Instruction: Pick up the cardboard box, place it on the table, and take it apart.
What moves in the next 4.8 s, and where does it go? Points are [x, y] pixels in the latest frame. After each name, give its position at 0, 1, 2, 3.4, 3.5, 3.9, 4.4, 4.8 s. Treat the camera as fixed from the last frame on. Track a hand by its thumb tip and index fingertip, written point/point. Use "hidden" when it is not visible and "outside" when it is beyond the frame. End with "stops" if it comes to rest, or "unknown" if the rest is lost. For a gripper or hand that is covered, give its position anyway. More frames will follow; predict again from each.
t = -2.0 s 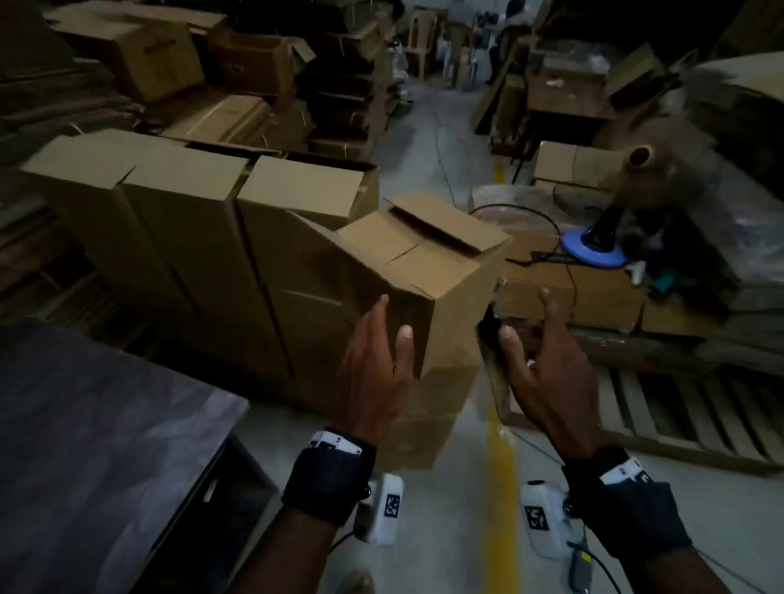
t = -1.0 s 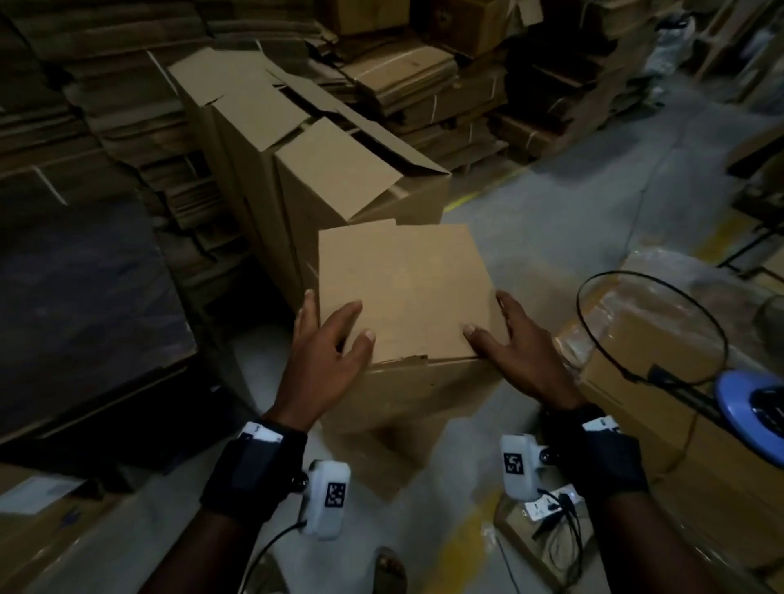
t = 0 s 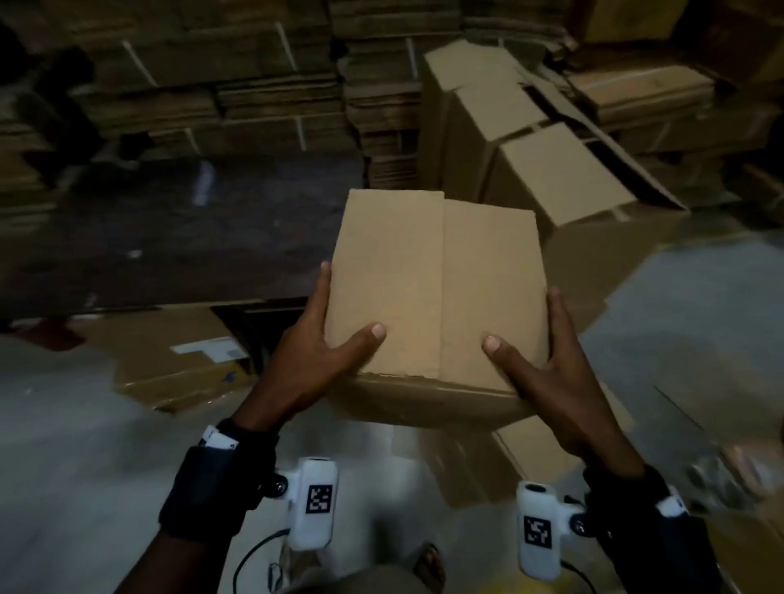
brown cardboard box: [439, 306] [43, 228] [32, 159] [16, 156] [34, 163] [42, 169] [33, 164] [39, 160]
left hand: [381, 322]/[319, 254] outside outside outside outside outside outside outside/[28, 159]
right hand: [492, 338]/[552, 283] [77, 236]/[134, 189] [44, 157]/[90, 138] [119, 149]/[129, 117] [132, 153]/[147, 125] [89, 134]/[104, 122] [77, 169]/[88, 151] [49, 180]/[60, 169]

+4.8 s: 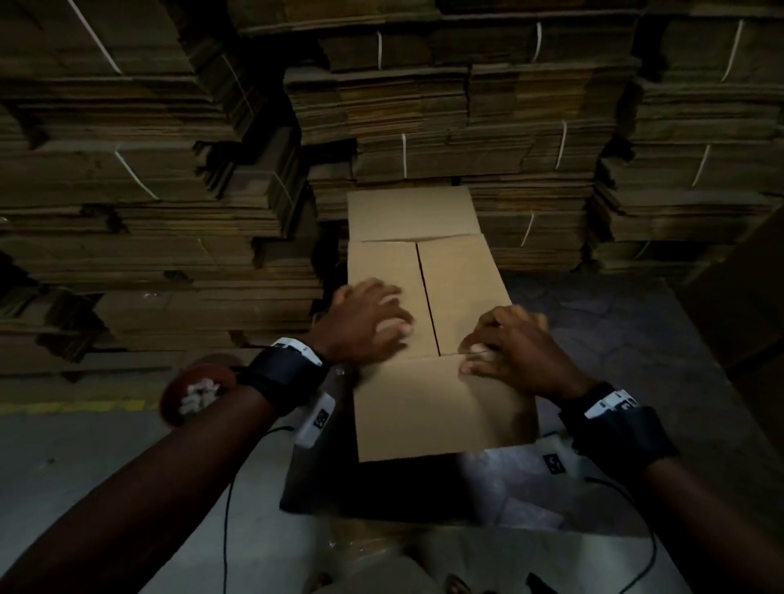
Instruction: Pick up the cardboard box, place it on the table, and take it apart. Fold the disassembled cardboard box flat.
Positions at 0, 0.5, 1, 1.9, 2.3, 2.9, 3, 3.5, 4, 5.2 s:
brown cardboard box: [431, 331] [432, 333] [430, 332] [422, 329] [427, 333] [432, 323] [437, 323] [432, 319] [433, 318] [454, 302]
left hand: [407, 335]/[409, 324] [427, 346]/[431, 325] [419, 343]/[433, 321] [329, 270]/[286, 302] [372, 383]/[326, 314] [398, 369]/[352, 317] [396, 370]/[347, 321] [371, 388]/[306, 384] [432, 407]/[374, 326] [411, 357]/[342, 306]
right hand: [463, 370]/[462, 347] [462, 372]/[454, 324] [461, 374]/[443, 324] [512, 293]/[504, 286] [507, 390]/[521, 309] [492, 354]/[502, 307] [453, 339]/[457, 312] [369, 359]/[376, 373] [487, 259]/[492, 276] [509, 367]/[511, 335]

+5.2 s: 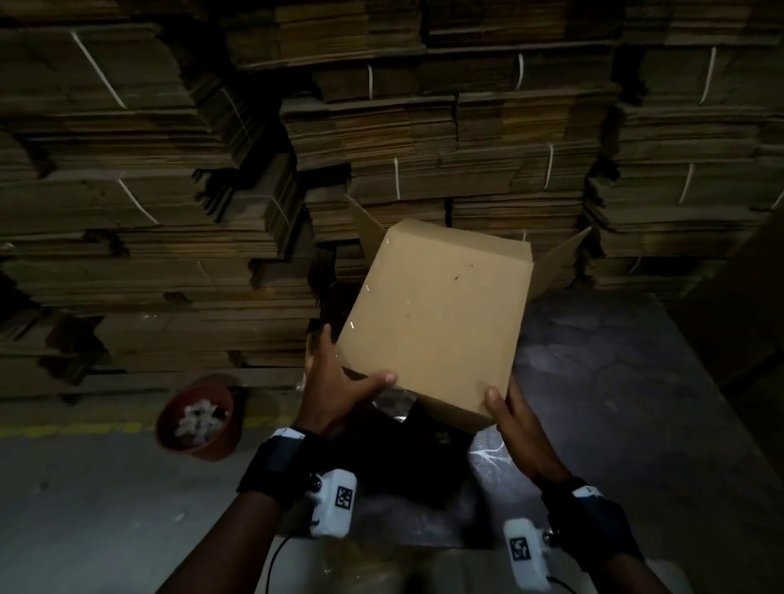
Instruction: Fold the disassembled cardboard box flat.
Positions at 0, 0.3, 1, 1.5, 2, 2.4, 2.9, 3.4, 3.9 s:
brown cardboard box: [439, 321] [435, 331] [444, 333] [430, 366] stops
strip of clear packing tape: hidden [431, 369] [445, 267] [430, 310] [432, 306] [432, 306] [432, 306] [431, 304] [431, 293]
left hand: [396, 375]/[331, 326] [379, 333]/[350, 293] [359, 266]/[358, 239] [366, 317]/[355, 290] [410, 340]/[404, 332] [456, 392]/[416, 349] [442, 370]/[418, 347] [456, 372]/[421, 332] [449, 372]/[453, 323]
right hand: [490, 384]/[495, 352] [498, 364]/[511, 329] [543, 276]/[529, 253] [499, 320]/[500, 297] [464, 324]/[485, 298] stops

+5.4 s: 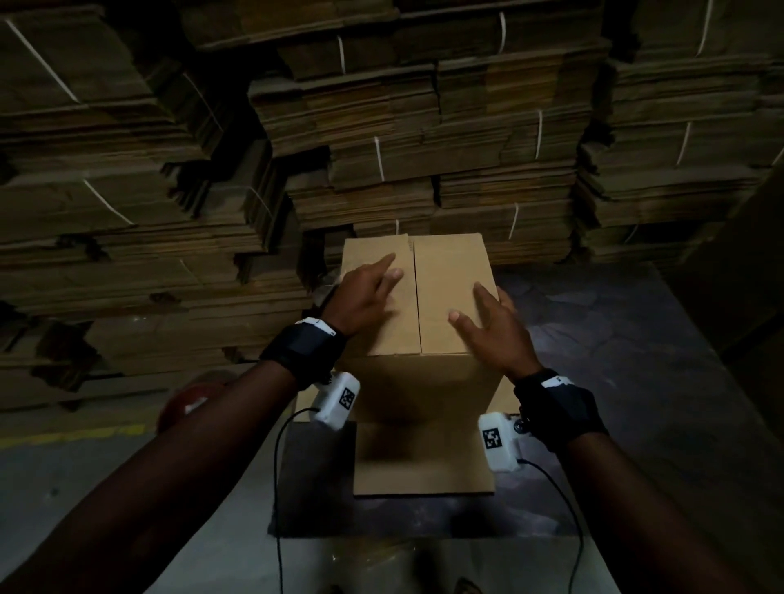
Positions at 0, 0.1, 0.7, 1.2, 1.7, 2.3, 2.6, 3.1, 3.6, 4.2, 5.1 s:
brown cardboard box: [420, 349] [421, 348] [420, 349] [421, 350] [419, 349] [445, 348] stops
strip of clear packing tape: hidden hidden [371, 237] [373, 253] [285, 324] [158, 428] [82, 490] [86, 417] hidden hidden hidden
left hand: [396, 273]/[394, 254] [397, 263]/[397, 250] [387, 277]/[377, 256] [387, 256]/[376, 255] [358, 267]/[360, 268] [184, 419]/[202, 447] [89, 489]/[100, 481] [84, 429]/[89, 412] [114, 383]/[119, 376] [79, 421]/[84, 414] [353, 379]/[352, 358]
right hand: [453, 312]/[478, 283] [453, 312]/[479, 282] [452, 310]/[488, 282] [451, 308]/[488, 281] [449, 313]/[476, 283] [265, 410]/[267, 389] [153, 437]/[156, 421] [117, 398]/[129, 390] [151, 378]/[157, 371] [128, 394]/[155, 374] [421, 368]/[457, 336]

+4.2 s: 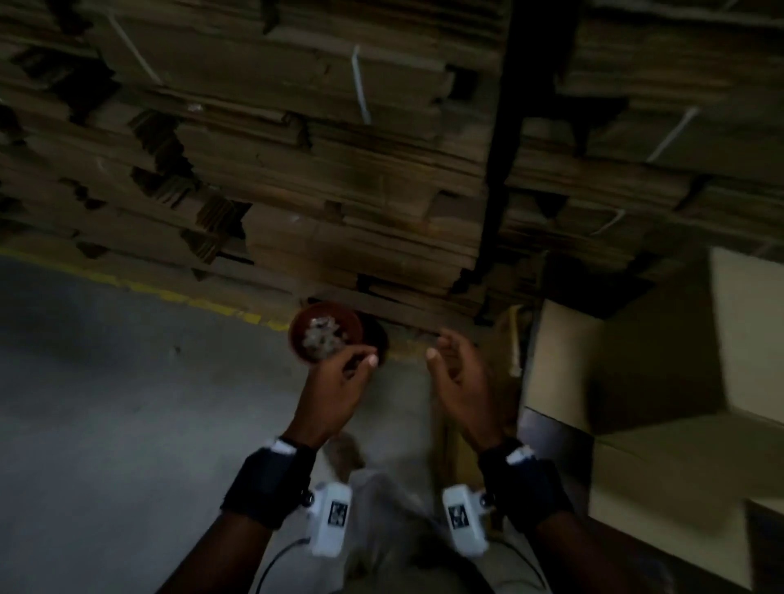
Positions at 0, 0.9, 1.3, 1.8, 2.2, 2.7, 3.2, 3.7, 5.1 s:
brown cardboard box: [692, 392] [692, 392] [687, 382] [720, 394] [692, 377] [673, 381] [692, 395] [726, 402] [715, 389]
left hand: [371, 360]/[377, 355] outside outside/[777, 383] outside/[779, 343] [702, 374]/[691, 350] [740, 386]/[675, 329] [739, 320]/[722, 318] outside outside/[677, 363]
right hand: [432, 351]/[439, 331] outside outside outside outside outside outside outside outside

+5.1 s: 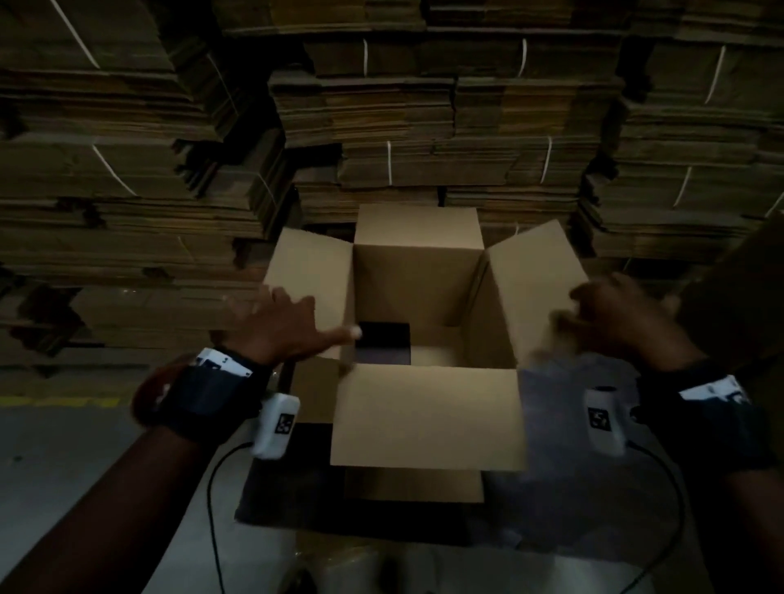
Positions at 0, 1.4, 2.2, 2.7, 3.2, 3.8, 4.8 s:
brown cardboard box: [423, 343] [429, 331] [432, 357] [402, 359] [367, 417] [372, 416] [635, 381]
left hand: [354, 329]/[304, 321] [345, 397]/[292, 378] [380, 317]/[348, 287] [318, 314]/[304, 292] [260, 402]/[259, 382] [271, 397]/[270, 378] [568, 290]/[583, 273]
right hand: [545, 315]/[562, 310] [364, 360]/[367, 353] [501, 300]/[485, 282] [396, 379]/[418, 341] [425, 419]/[443, 398] [479, 421]/[479, 425] [728, 479]/[732, 482]

